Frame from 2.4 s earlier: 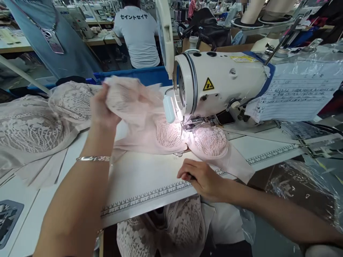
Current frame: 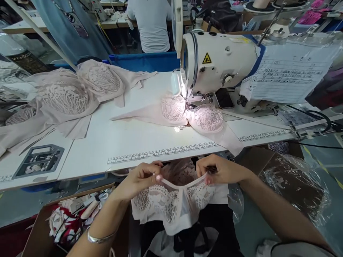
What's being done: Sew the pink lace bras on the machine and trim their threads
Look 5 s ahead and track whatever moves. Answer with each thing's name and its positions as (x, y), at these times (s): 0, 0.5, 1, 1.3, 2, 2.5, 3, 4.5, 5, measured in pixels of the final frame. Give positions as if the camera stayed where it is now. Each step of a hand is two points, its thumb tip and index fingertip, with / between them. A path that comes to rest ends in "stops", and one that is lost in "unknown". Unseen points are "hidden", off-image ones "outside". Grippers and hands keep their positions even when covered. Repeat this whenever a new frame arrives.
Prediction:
pink lace bra: (180, 198) (185, 200) (179, 208) (212, 206) (196, 185) (193, 188) (192, 184) (202, 186) (206, 186)
orange and black thread snips: (211, 169) (209, 157) (201, 180) (242, 185) (215, 178) (235, 175) (231, 165) (233, 165) (236, 163)
left hand: (164, 177)/(155, 190) (160, 168)/(151, 178) (171, 167)/(162, 178) (188, 176)/(186, 171) (188, 174)/(188, 176) (179, 169)/(180, 168) (173, 166)/(174, 167) (203, 173)/(199, 183) (206, 171)/(195, 182)
right hand: (203, 188)/(209, 182) (202, 163)/(209, 166) (196, 197)/(193, 190) (223, 199)/(230, 207) (210, 168)/(202, 170) (220, 180)/(221, 184) (216, 161)/(221, 164) (217, 166)/(220, 170) (218, 166)/(229, 170)

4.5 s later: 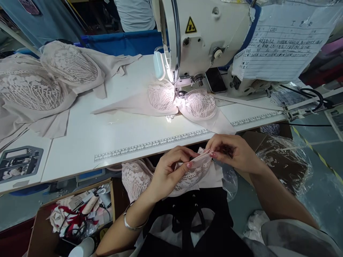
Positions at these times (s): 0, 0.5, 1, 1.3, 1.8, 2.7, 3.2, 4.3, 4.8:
pink lace bra: (194, 173) (198, 173) (200, 173) (197, 174) (194, 174) (206, 180) (180, 184) (151, 160) (151, 160)
orange and black thread snips: (225, 150) (227, 148) (225, 148) (211, 153) (205, 149) (251, 186) hidden (198, 94) (196, 96)
left hand: (194, 161)/(190, 171) (197, 159)/(186, 171) (202, 161)/(198, 157) (205, 153)/(202, 160) (204, 154)/(204, 157) (193, 144)/(199, 138) unknown
right hand: (208, 153)/(212, 156) (209, 152)/(221, 155) (206, 152)/(215, 149) (208, 144)/(209, 149) (202, 152)/(201, 148) (241, 207)/(245, 193) (216, 174)/(218, 176) (191, 95)/(191, 94) unknown

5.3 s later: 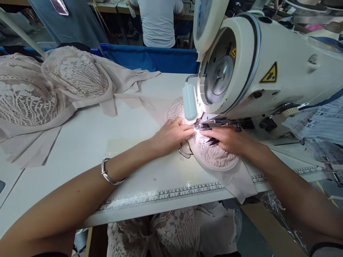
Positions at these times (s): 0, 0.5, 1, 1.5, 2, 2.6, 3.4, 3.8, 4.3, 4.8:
pink lace bra: (195, 141) (200, 140) (199, 142) (193, 143) (190, 145) (181, 143) (173, 139) (171, 137) (171, 132) (170, 130)
orange and black thread snips: (215, 132) (213, 134) (213, 142) (211, 143) (216, 143) (211, 147) (215, 150) (215, 150) (216, 150) (219, 151)
left hand: (184, 133)/(191, 136) (195, 143)/(194, 139) (193, 147)/(198, 136) (184, 136)/(194, 134) (198, 149)/(198, 152) (192, 137)/(192, 141) (193, 139)/(193, 143) (192, 141)/(191, 139) (196, 142)/(193, 141) (194, 146)/(200, 144)

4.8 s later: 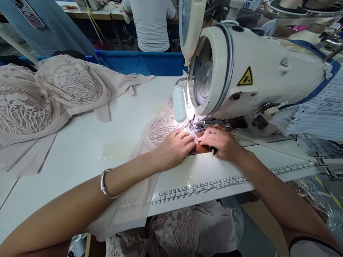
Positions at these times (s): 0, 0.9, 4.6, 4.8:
pink lace bra: (164, 133) (158, 117) (160, 106) (160, 106)
pink lace bra: (44, 96) (44, 96) (172, 186) (176, 188)
orange and black thread snips: (213, 151) (211, 146) hidden (199, 196)
left hand: (189, 147)/(194, 145) (178, 130)/(187, 132) (156, 160)/(162, 167) (156, 162)/(163, 162)
right hand: (202, 143)/(199, 147) (216, 140)/(200, 143) unknown

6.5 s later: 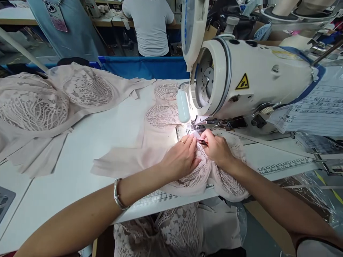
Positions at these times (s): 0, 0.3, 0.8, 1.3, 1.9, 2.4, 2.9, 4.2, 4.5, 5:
pink lace bra: (208, 171) (207, 170) (208, 170) (207, 169) (207, 166) (204, 163) (203, 160) (201, 153) stops
orange and black thread snips: (203, 143) (200, 144) (199, 145) (199, 143) (199, 143) (208, 142) (213, 150) (206, 143) (210, 142) (215, 155)
left hand: (201, 157)/(196, 139) (199, 157)/(194, 145) (199, 156)/(196, 137) (198, 155)/(194, 136) (190, 148)/(195, 148) (191, 151)/(193, 143) (195, 152)/(198, 148) (195, 149)/(194, 143) stops
right hand: (201, 140)/(200, 140) (200, 138)/(197, 140) (201, 138)/(195, 137) (201, 139)/(195, 137) (205, 140)/(195, 137) (204, 141)/(203, 143) (214, 147)/(202, 138) (211, 140)/(195, 136) (207, 138)/(205, 137) (215, 142)/(201, 144)

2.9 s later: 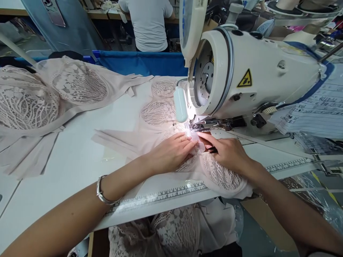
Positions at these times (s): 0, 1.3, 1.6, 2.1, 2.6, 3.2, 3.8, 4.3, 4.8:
pink lace bra: (160, 105) (160, 105) (160, 105) (160, 105) (160, 105) (158, 97) (105, 92) (99, 92) hidden
pink lace bra: (201, 161) (199, 153) (198, 151) (199, 151) (198, 148) (197, 141) stops
orange and black thread snips: (211, 150) (204, 143) (209, 141) (214, 155) (210, 146) (226, 134) (160, 147) (156, 117) (181, 158)
left hand: (193, 152)/(196, 149) (193, 149)/(192, 143) (196, 151)/(192, 143) (195, 149)/(192, 143) (192, 144)/(191, 139) (163, 106)/(163, 104) (10, 33)/(88, 47) outside/(77, 33) unknown
right hand: (212, 147)/(200, 137) (209, 140)/(193, 136) (205, 138)/(203, 136) (214, 142)/(199, 144) (212, 136)/(196, 137) (218, 132)/(216, 130) (155, 127)/(154, 148) (156, 102)/(157, 110) (166, 196)/(178, 196)

